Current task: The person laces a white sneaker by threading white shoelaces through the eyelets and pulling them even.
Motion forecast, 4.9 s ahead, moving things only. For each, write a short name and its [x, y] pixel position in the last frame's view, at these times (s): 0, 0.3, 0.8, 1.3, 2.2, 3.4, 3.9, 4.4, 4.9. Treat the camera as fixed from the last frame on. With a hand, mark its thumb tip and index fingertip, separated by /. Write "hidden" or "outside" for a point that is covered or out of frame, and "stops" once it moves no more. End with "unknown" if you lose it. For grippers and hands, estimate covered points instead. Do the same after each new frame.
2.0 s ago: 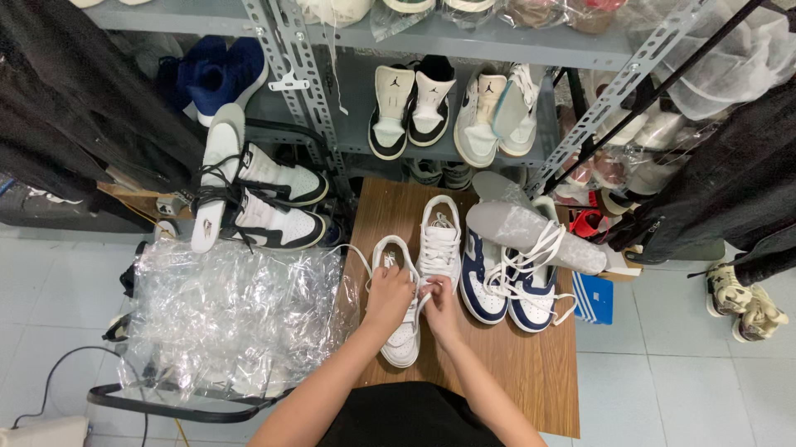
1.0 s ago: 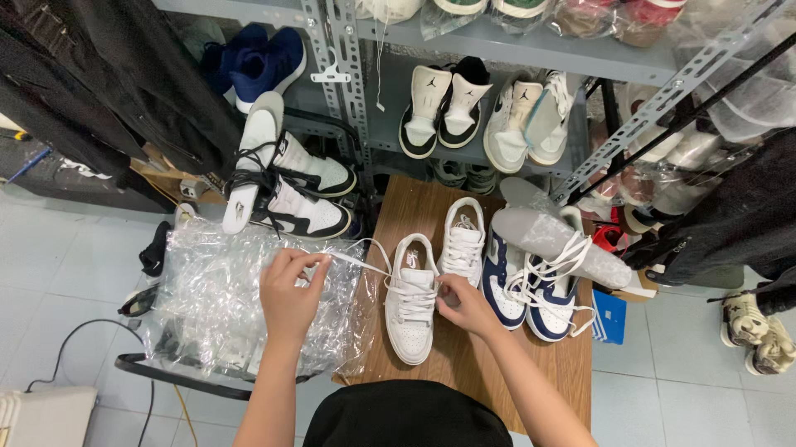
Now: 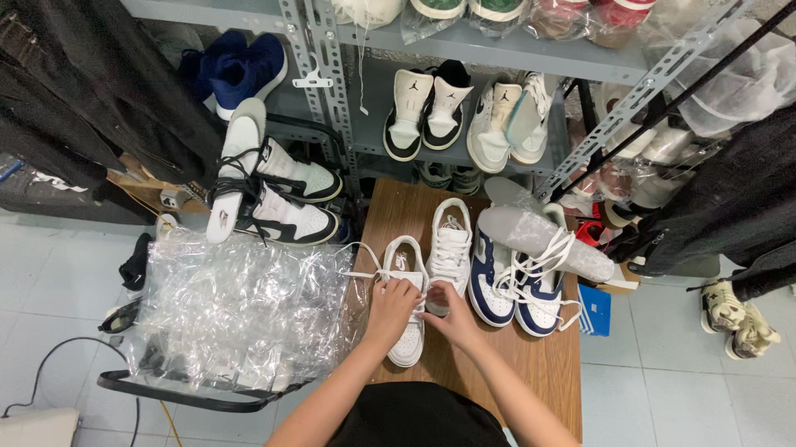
left hand: [418, 301]/[415, 295] [414, 307]/[412, 302] [423, 302]/[417, 297] [413, 310]/[413, 281] [412, 310]/[414, 282] [407, 283]/[403, 278] [394, 281]/[387, 279] [402, 284]/[393, 273] [414, 317]/[407, 293]
right hand: [420, 316]/[431, 287] [417, 317]/[428, 286] [424, 312]/[431, 289] [424, 307]/[424, 296] [432, 303]/[435, 294] [425, 293]/[427, 288] [424, 288]/[423, 282] [430, 301]/[432, 288] [427, 302]/[427, 295]

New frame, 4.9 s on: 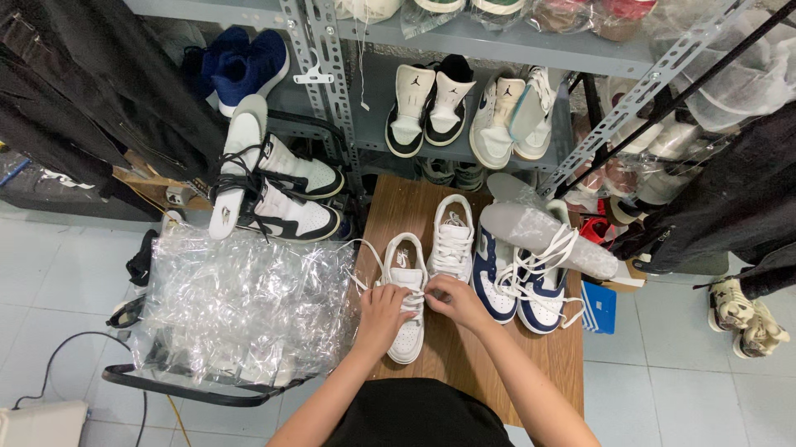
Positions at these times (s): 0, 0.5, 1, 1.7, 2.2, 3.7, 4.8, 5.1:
left hand: [415, 315]/[408, 291] [421, 304]/[416, 294] [420, 297]/[419, 289] [416, 301]/[413, 296] [413, 299]/[409, 294] [412, 299]/[408, 294] [408, 295]/[404, 289] [408, 290]/[403, 285]
right hand: [428, 300]/[428, 293] [429, 309]/[431, 285] [413, 312]/[424, 281] [427, 303]/[427, 296] [427, 308]/[434, 302] [433, 298]/[432, 288] [433, 308]/[431, 302] [433, 305]/[430, 299]

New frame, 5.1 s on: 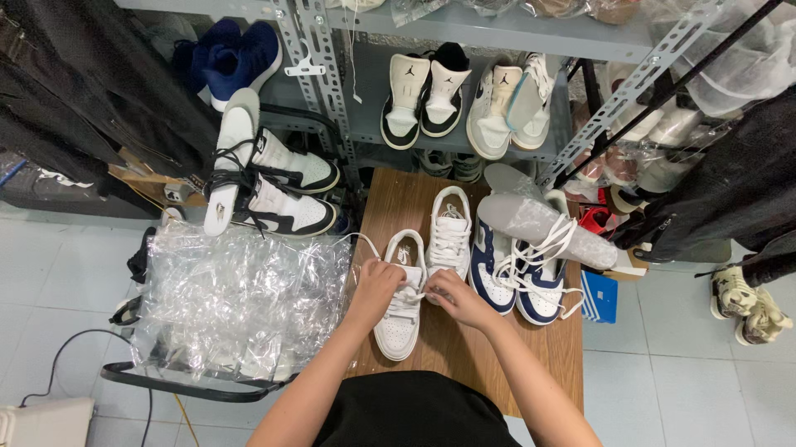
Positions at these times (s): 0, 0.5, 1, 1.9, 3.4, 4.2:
white shoelace: [407, 294] [405, 291] [400, 290] [403, 290] [390, 294] [392, 290]
left hand: [406, 284]/[401, 279] [399, 277]/[394, 272] [391, 262]/[384, 260] [380, 295]/[378, 280] [368, 286]/[370, 275] [382, 280]/[379, 275]
right hand: [432, 299]/[429, 292] [425, 300]/[426, 278] [416, 299]/[422, 282] [428, 269]/[429, 237] [363, 342]/[355, 321] [405, 290]/[402, 282]

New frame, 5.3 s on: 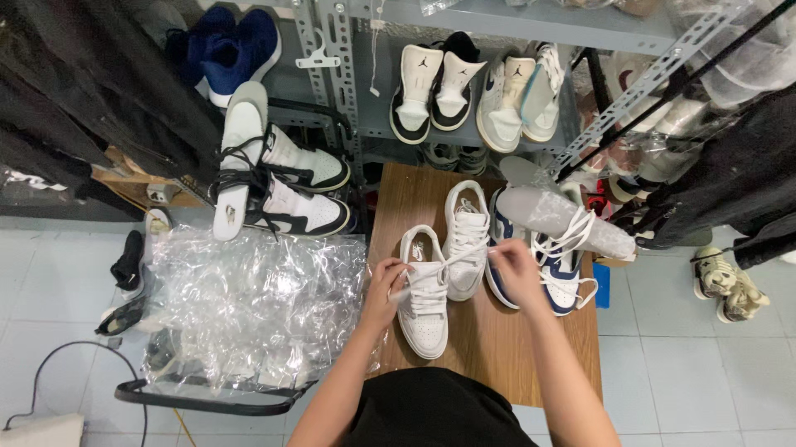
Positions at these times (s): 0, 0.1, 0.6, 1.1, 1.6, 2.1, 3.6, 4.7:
left hand: [403, 279]/[409, 274] [406, 279]/[411, 272] [413, 296]/[417, 272] [429, 274]/[425, 269] [432, 275]/[424, 272] [433, 277]/[430, 272] [448, 284]/[446, 275] [361, 260]/[371, 275]
right hand: [491, 252]/[495, 250] [526, 252]/[528, 253] [580, 273]/[576, 272] [487, 311]/[506, 294] [420, 340]/[443, 307] [460, 285]/[455, 291] [461, 296]/[456, 297] [476, 287]/[475, 286]

